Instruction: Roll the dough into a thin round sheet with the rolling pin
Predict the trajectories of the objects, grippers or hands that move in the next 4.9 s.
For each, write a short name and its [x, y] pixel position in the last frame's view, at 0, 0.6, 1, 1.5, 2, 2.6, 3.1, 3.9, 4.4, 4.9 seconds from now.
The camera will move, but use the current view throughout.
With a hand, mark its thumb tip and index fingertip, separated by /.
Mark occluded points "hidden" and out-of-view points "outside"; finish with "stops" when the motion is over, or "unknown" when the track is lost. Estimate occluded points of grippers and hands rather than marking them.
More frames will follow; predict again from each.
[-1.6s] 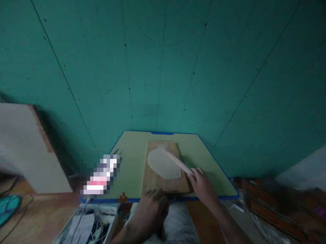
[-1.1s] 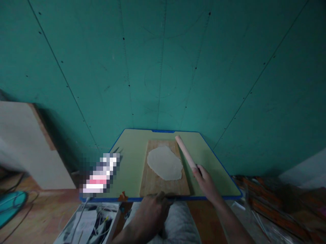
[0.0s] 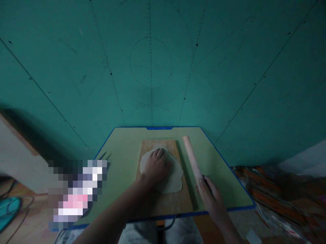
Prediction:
wooden rolling pin: [193, 163] [175, 172] [163, 178] [165, 167] [166, 167] [164, 174] [164, 179] [163, 165] [158, 163] [157, 173]
flat sheet of dough: [162, 170] [161, 171] [161, 171] [164, 165] [164, 162] [163, 168] [161, 170] [162, 173] [160, 172] [158, 172]
left hand: [169, 163]/[166, 155] [144, 164]/[145, 156] [152, 164]/[152, 167] [155, 154]/[152, 157] [156, 152]/[152, 156] [153, 160]/[149, 163] [151, 166]/[148, 169] [147, 154]/[145, 158] [143, 156]/[139, 159] [139, 166]/[136, 168]
right hand: [200, 181]/[195, 183] [187, 186]/[184, 180] [170, 183]/[174, 182] [177, 164]/[180, 168] [176, 161]/[179, 167] [175, 169]/[179, 174] [180, 173]/[180, 177] [176, 159]/[176, 163] [172, 156]/[171, 159] [172, 164]/[170, 167]

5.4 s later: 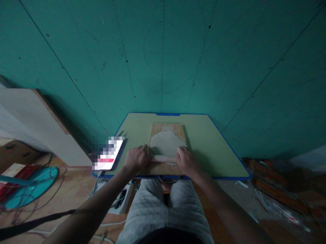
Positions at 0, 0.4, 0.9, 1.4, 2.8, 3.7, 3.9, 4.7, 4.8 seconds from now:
wooden rolling pin: [164, 159] [169, 142] [167, 142] [171, 149] [176, 154] [183, 155] [184, 154] [190, 153] [190, 152]
flat sheet of dough: [166, 147] [169, 149] [170, 150] [169, 148] [172, 151] [171, 154] stops
left hand: [149, 151]/[146, 154] [153, 138]/[151, 141] [155, 141]/[154, 144] [159, 151]/[155, 154] [166, 142]/[163, 144] [185, 136]/[183, 135] [187, 136]/[185, 134] [194, 132]/[190, 133] [194, 131]/[190, 132]
right hand: [177, 152]/[176, 156] [181, 134]/[180, 139] [178, 129]/[177, 134] [181, 134]/[184, 141] [191, 150]/[192, 157] [189, 162]/[191, 170] [191, 160]/[192, 172] [197, 155]/[201, 170] [198, 155]/[201, 168]

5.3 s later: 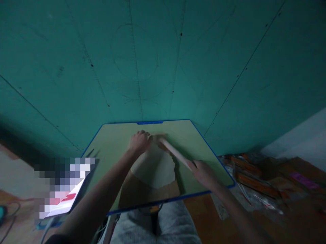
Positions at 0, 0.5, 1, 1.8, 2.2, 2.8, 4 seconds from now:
wooden rolling pin: [178, 155] [180, 149] [180, 148] [180, 149] [176, 151] stops
left hand: [153, 137]/[151, 137] [145, 152]/[139, 154] [160, 165]/[158, 155] [167, 181]/[162, 163] [137, 166]/[135, 157] [129, 164]/[134, 155] [161, 170]/[162, 164]

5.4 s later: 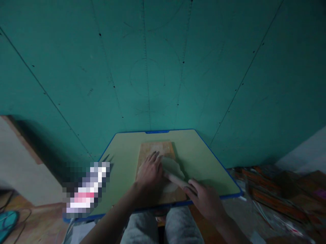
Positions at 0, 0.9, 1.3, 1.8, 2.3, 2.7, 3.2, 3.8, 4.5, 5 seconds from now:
wooden rolling pin: [173, 179] [179, 174] [169, 175] [171, 170] [176, 162] [173, 167] [170, 171] [174, 161] [171, 168] [166, 178]
left hand: [161, 164]/[162, 156] [176, 145]/[173, 147] [158, 165]/[159, 157] [164, 158]/[161, 150] [167, 148]/[165, 144] [165, 155]/[162, 148] [161, 164]/[157, 155] [167, 149]/[165, 147] [163, 160]/[161, 158] [156, 181]/[155, 168]

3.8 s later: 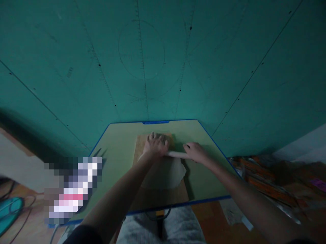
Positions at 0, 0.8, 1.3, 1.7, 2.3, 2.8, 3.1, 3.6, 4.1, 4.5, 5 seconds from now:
wooden rolling pin: [174, 154] [171, 162] [165, 175] [165, 178] [160, 175] [152, 177] [142, 176] [148, 175] [158, 167] [157, 158] [156, 150]
flat sheet of dough: [162, 169] [162, 169] [160, 171] [159, 170] [154, 170] [152, 169] [152, 173] [153, 171] [155, 170] [160, 170] [160, 169]
left hand: [166, 142]/[165, 139] [162, 155]/[160, 152] [154, 178]/[153, 164] [150, 185]/[151, 170] [152, 191]/[152, 173] [147, 204]/[150, 182] [137, 197]/[141, 178] [139, 200]/[145, 181] [149, 175]/[149, 163] [153, 154]/[150, 146] [150, 141]/[144, 138]

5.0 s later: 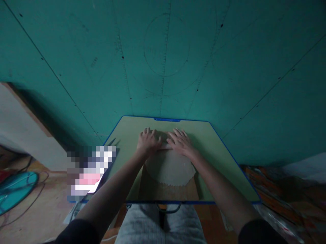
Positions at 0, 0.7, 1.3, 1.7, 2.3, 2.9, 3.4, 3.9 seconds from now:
wooden rolling pin: [166, 146] [168, 165] [167, 166] [167, 166] [164, 164] stops
left hand: [161, 137]/[155, 133] [162, 175]/[161, 161] [161, 178]/[160, 163] [155, 176]/[157, 161] [89, 159]/[88, 171] [81, 158]/[80, 169] [86, 163]/[86, 170] [84, 166]/[84, 171]
right hand: [167, 140]/[168, 133] [178, 179]/[175, 163] [179, 169]/[175, 163] stops

